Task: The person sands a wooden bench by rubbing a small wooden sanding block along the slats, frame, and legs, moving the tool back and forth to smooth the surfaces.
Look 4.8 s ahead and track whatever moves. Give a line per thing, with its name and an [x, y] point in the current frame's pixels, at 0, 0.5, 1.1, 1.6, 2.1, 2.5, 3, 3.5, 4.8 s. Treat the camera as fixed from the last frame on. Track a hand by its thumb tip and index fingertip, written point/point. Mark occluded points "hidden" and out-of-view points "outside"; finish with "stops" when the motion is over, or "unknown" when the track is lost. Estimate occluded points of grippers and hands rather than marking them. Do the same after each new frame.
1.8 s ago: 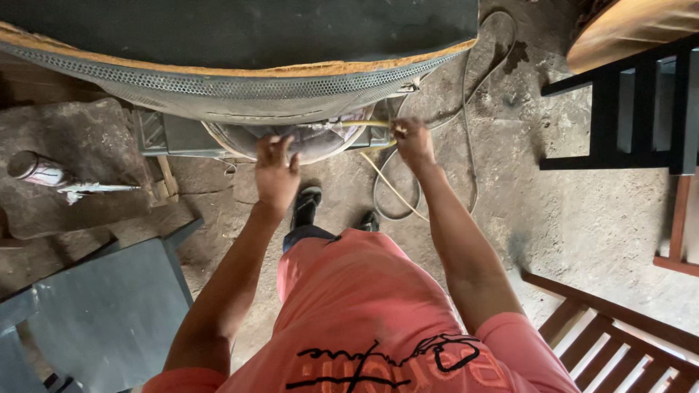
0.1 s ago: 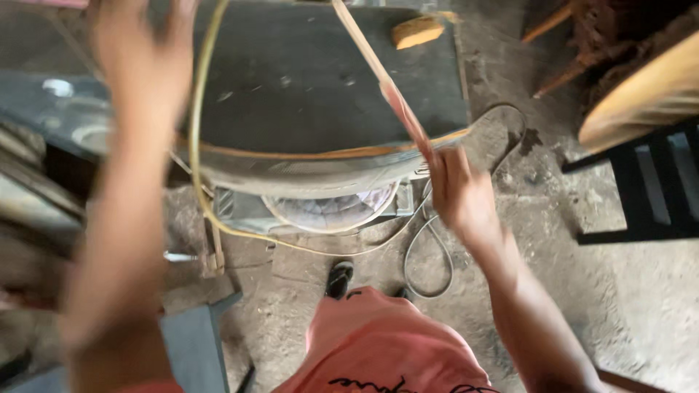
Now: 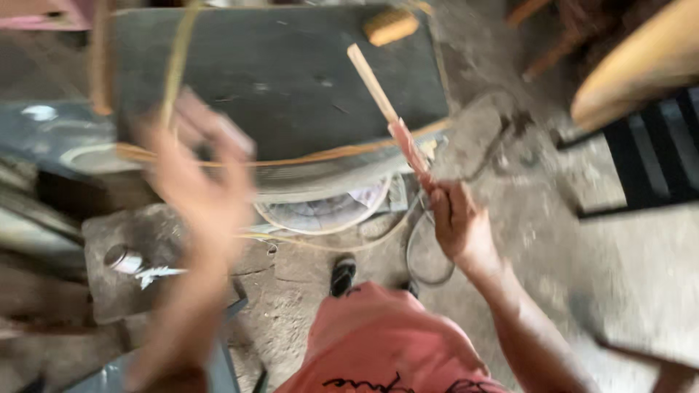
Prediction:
thin wooden stick: [402, 136] [444, 162] [486, 216] [477, 209] [463, 210] [377, 164] [374, 165] [489, 264] outside
reddish sandpaper sleeve: [412, 155] [418, 182] outside [261, 33] [232, 50] [204, 11] [231, 62] hidden [679, 334]
left hand: [247, 130]/[223, 117] [432, 212]/[430, 203] outside [248, 28]/[247, 28] [229, 52]/[226, 49] [201, 39]/[190, 36] [221, 69]/[209, 65] [541, 183]/[537, 176] [686, 329]/[692, 348]
right hand: [433, 190]/[433, 190] [442, 216]/[440, 217] [480, 258]/[485, 259] [475, 246]/[477, 250] [461, 243]/[464, 247] [412, 192]/[410, 183] [407, 200]/[403, 186] [495, 303]/[495, 294] outside

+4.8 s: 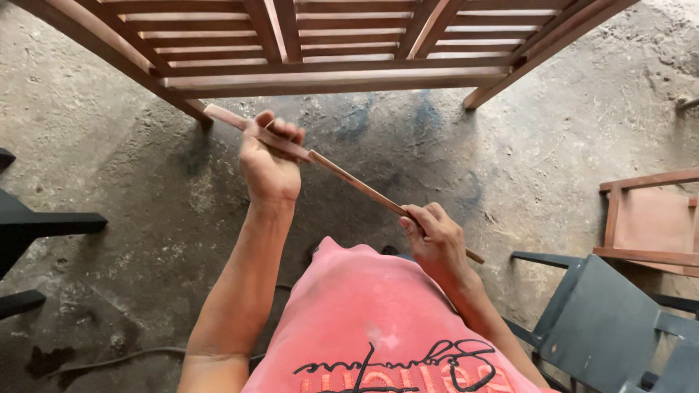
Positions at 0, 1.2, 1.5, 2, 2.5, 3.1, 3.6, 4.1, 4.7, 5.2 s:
thin wooden stick: [393, 206] [433, 203] [429, 206] [401, 201] [376, 187] [367, 196] [377, 131] [370, 114] [369, 113] [372, 106]
reddish sandpaper sleeve: [258, 132] [302, 114] [308, 116] [377, 174] [373, 182] [368, 183] [377, 118] [372, 99] [371, 95] [371, 91]
left hand: [245, 122]/[269, 119] [287, 110]/[303, 101] [293, 114]/[309, 104] [380, 173]/[384, 170] [376, 180]/[375, 180] [344, 239]/[342, 218] [334, 83]/[329, 65] [354, 68]/[335, 41] [355, 60]/[330, 39] [356, 57]/[330, 36]
right hand: [403, 218]/[406, 206] [440, 219]/[444, 200] [433, 221]/[437, 202] [400, 213]/[418, 189] [378, 210]/[380, 187] [365, 202]/[373, 191] [375, 143]/[379, 134] [370, 108]/[368, 103] [368, 107]/[368, 101] [369, 106]/[371, 95]

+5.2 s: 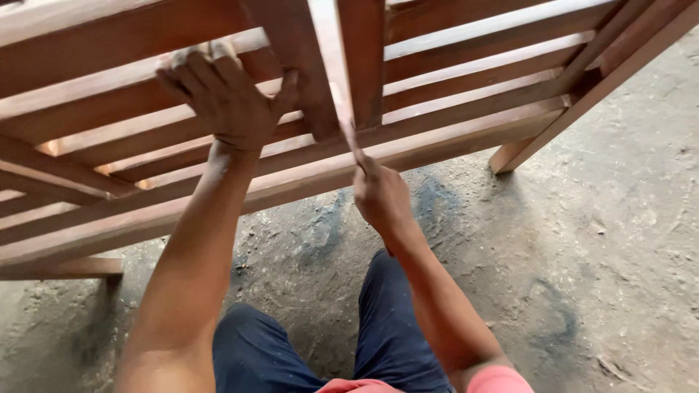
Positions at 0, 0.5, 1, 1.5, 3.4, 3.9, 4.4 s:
thin wooden stick: [362, 164] [347, 143] [345, 178] [347, 154] [312, 161] [323, 183] [319, 174]
reddish sandpaper sleeve: [352, 136] [342, 124] [338, 143] [339, 126] [301, 133] [309, 150] [309, 145]
left hand: [290, 70]/[217, 41] [273, 64]/[215, 33] [262, 60]/[211, 20] [252, 62]/[210, 21] unknown
right hand: [356, 166]/[355, 144] [341, 148]/[340, 116] [342, 171]/[341, 129] [338, 154]/[338, 116] [303, 154]/[308, 156] [319, 179]/[323, 174] [310, 164]/[318, 164]

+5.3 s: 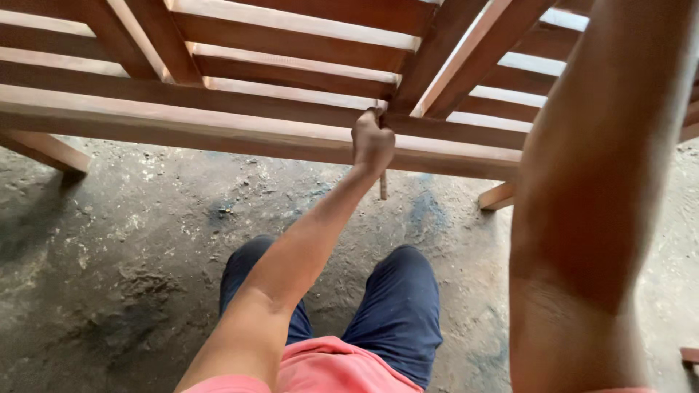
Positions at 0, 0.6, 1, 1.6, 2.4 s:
thin wooden stick: [380, 131] [374, 158] [380, 161] [381, 162] [376, 156]
reddish sandpaper sleeve: [379, 109] [376, 130] [380, 131] [383, 136] [382, 128]
left hand: [382, 135]/[384, 137] [372, 146]/[383, 137] [382, 137]/[384, 146] [378, 149]/[393, 141] [371, 152]/[384, 155]
right hand: [450, 63]/[453, 56] [453, 50]/[461, 43] [454, 49]/[465, 43] [454, 46]/[469, 38] [406, 152]/[391, 163]

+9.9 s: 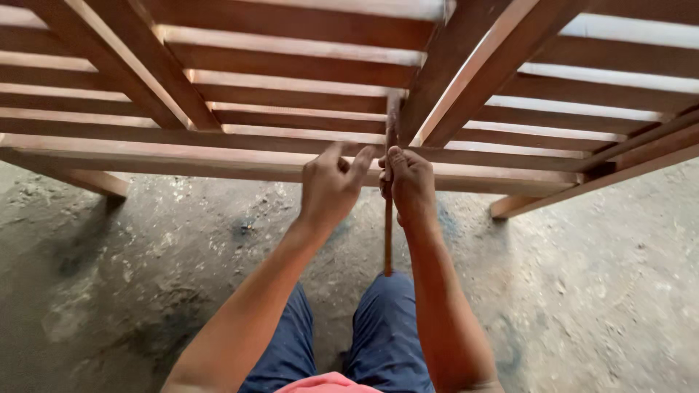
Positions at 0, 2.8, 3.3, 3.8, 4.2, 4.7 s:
thin wooden stick: [390, 180] [349, 185] [392, 160] [363, 207] [394, 216] [384, 161]
reddish sandpaper sleeve: [392, 126] [357, 153] [395, 132] [364, 166] [393, 173] [396, 125]
left hand: [364, 161]/[355, 145] outside unknown
right hand: [393, 144]/[378, 160] [359, 175]/[364, 168] [384, 156]/[385, 150] [365, 208]/[371, 194] [387, 249]/[400, 222] [388, 153]/[396, 128]

